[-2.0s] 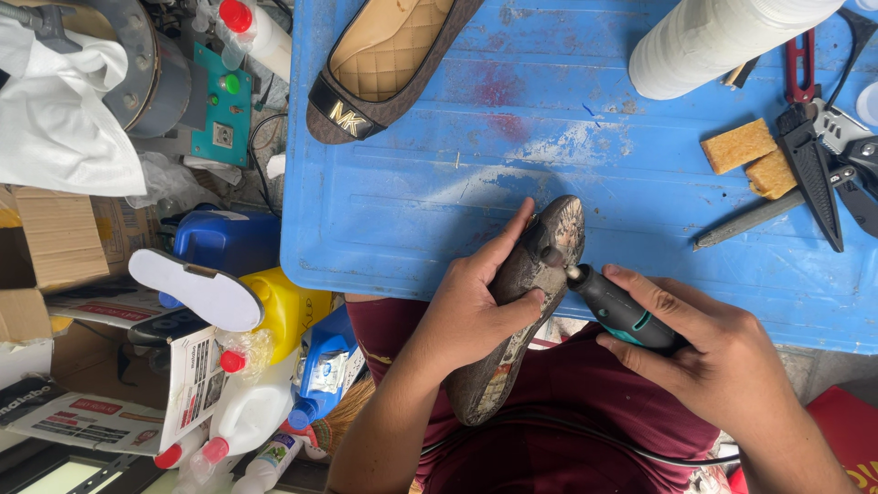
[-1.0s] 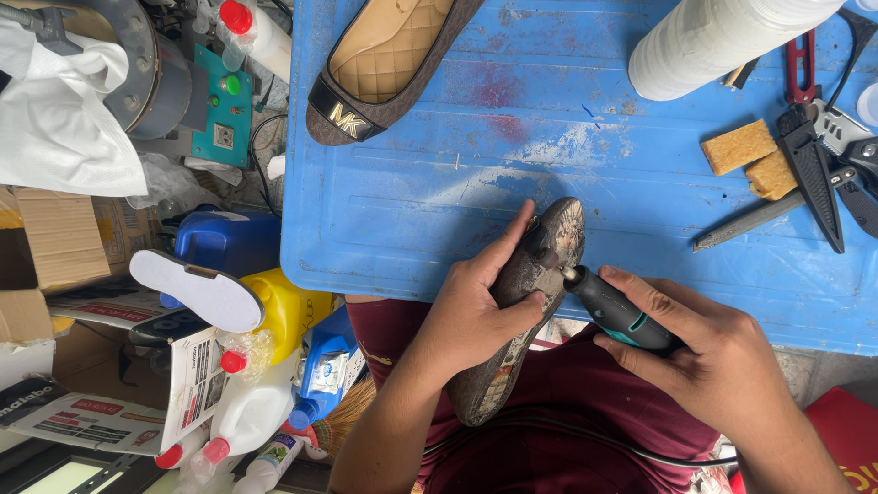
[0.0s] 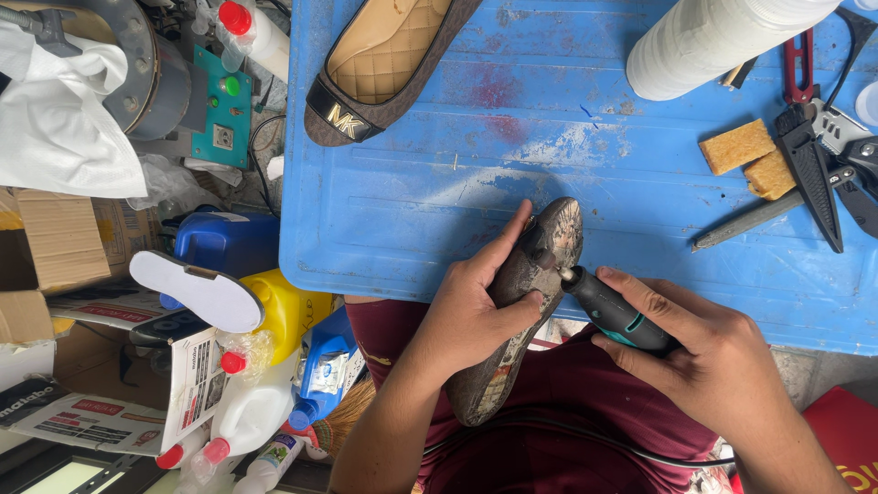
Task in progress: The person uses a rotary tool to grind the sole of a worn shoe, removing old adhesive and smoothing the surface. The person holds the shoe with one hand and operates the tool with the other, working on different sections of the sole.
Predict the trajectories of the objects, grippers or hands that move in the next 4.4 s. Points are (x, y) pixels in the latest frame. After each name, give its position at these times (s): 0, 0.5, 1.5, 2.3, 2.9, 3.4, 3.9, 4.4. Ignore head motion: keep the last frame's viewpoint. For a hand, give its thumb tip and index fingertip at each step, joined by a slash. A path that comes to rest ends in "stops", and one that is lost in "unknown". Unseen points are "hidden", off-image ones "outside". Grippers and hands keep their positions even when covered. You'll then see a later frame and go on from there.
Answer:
brown flat shoe with stripped sole: (517, 312) (516, 313) (521, 313) (519, 314) (518, 313) (517, 313) (492, 307) (499, 309)
black and teal rotary tool: (624, 318) (625, 321) (633, 318) (629, 320) (627, 321) (626, 323) (670, 318) (662, 304)
left hand: (540, 299)/(525, 201) (541, 301)/(527, 200) (543, 303)/(526, 204) (542, 300)/(522, 202) (541, 298)/(521, 200) (540, 298)/(524, 201) (522, 313)/(565, 227) (527, 317)/(572, 230)
right hand: (607, 352)/(609, 274) (607, 351)/(608, 272) (611, 349)/(617, 271) (608, 354)/(610, 274) (606, 354)/(608, 275) (606, 356)/(607, 278) (668, 355)/(633, 288) (657, 341)/(624, 275)

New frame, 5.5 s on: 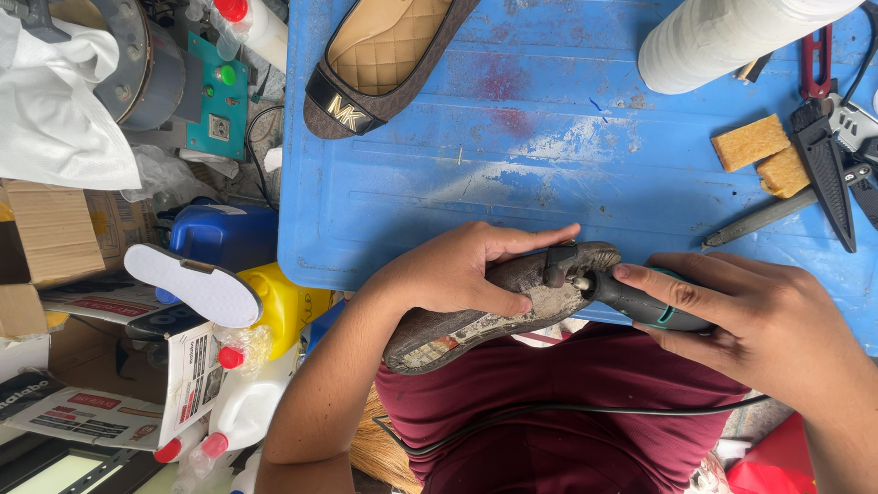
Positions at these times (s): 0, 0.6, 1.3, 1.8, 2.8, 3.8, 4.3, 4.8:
brown flat shoe with stripped sole: (501, 307) (516, 291) (522, 295) (520, 292) (523, 292) (509, 266) (527, 267) (525, 274)
black and teal rotary tool: (663, 302) (687, 330) (640, 305) (632, 300) (626, 304) (673, 306) (699, 309) (687, 325)
left hand: (526, 315)/(579, 228) (501, 229)/(531, 193) (508, 240)/(523, 196) (508, 237)/(526, 193) (502, 234)/(518, 192) (453, 218)/(455, 169) (536, 268)/(480, 174) (548, 305)/(520, 215)
right hand: (659, 340)/(624, 271) (660, 366)/(668, 276) (617, 339)/(616, 253) (608, 337)/(607, 255) (598, 338)/(593, 250) (644, 341)/(659, 251) (685, 336)/(682, 254) (667, 350)/(671, 275)

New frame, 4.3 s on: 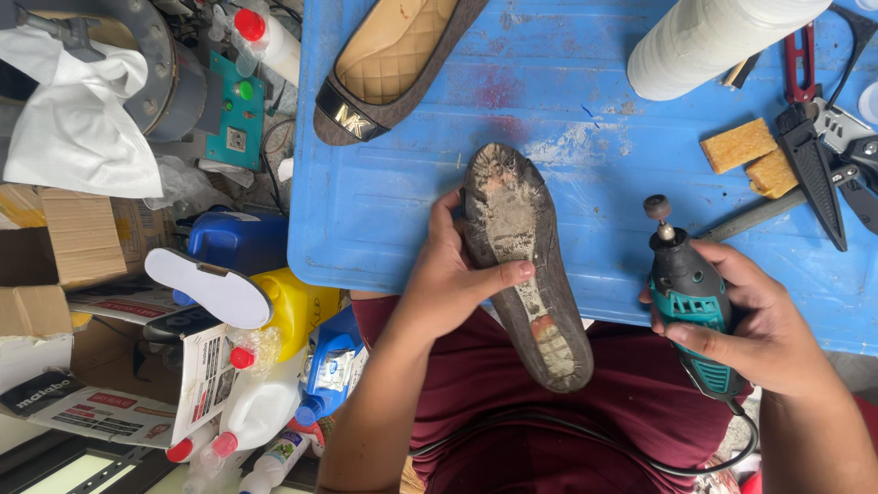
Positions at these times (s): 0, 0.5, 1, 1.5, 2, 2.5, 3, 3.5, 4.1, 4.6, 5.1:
brown flat shoe with stripped sole: (523, 268) (518, 270) (523, 282) (518, 286) (516, 287) (514, 284) stops
black and teal rotary tool: (690, 309) (678, 324) (614, 360) (603, 352) (599, 345) (597, 342) stops
left hand: (530, 267)/(478, 181) (540, 300)/(512, 216) (535, 307)/(519, 235) (533, 311)/(518, 240) (534, 313)/(520, 242) (533, 311)/(519, 240) (534, 310)/(518, 239) stops
right hand: (678, 335)/(673, 256) (659, 348)/(661, 276) (587, 383)/(610, 321) (577, 377)/(595, 312) (576, 372)/(595, 310) (573, 372)/(588, 304) (572, 373)/(587, 305) (570, 367)/(588, 303) (567, 370)/(584, 303) (564, 373)/(577, 303) (569, 371)/(584, 305)

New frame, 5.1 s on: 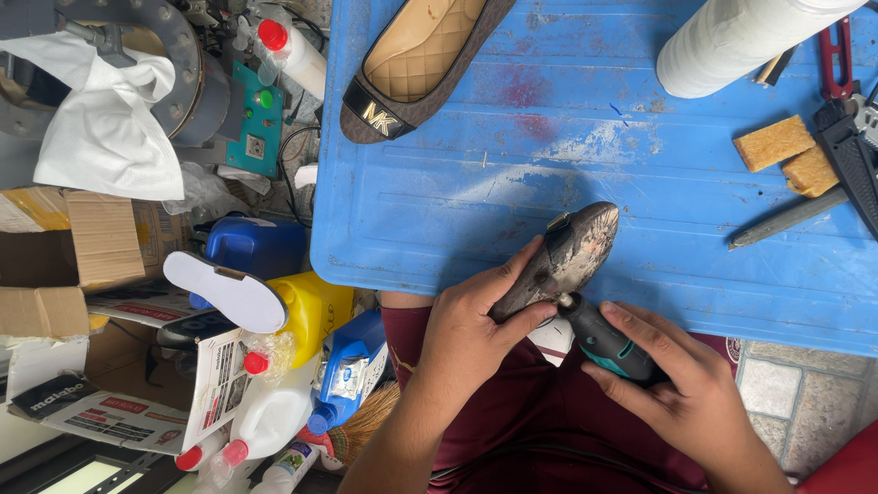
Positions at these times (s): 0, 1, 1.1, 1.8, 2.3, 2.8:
black and teal rotary tool: (617, 349) (616, 345) (619, 343) (640, 335) (629, 334) (629, 337)
right hand: (593, 375)/(610, 307) (597, 376)/(608, 304) (595, 374)/(608, 303) (615, 368)/(627, 291) (606, 368)/(616, 292) (609, 371)/(615, 296)

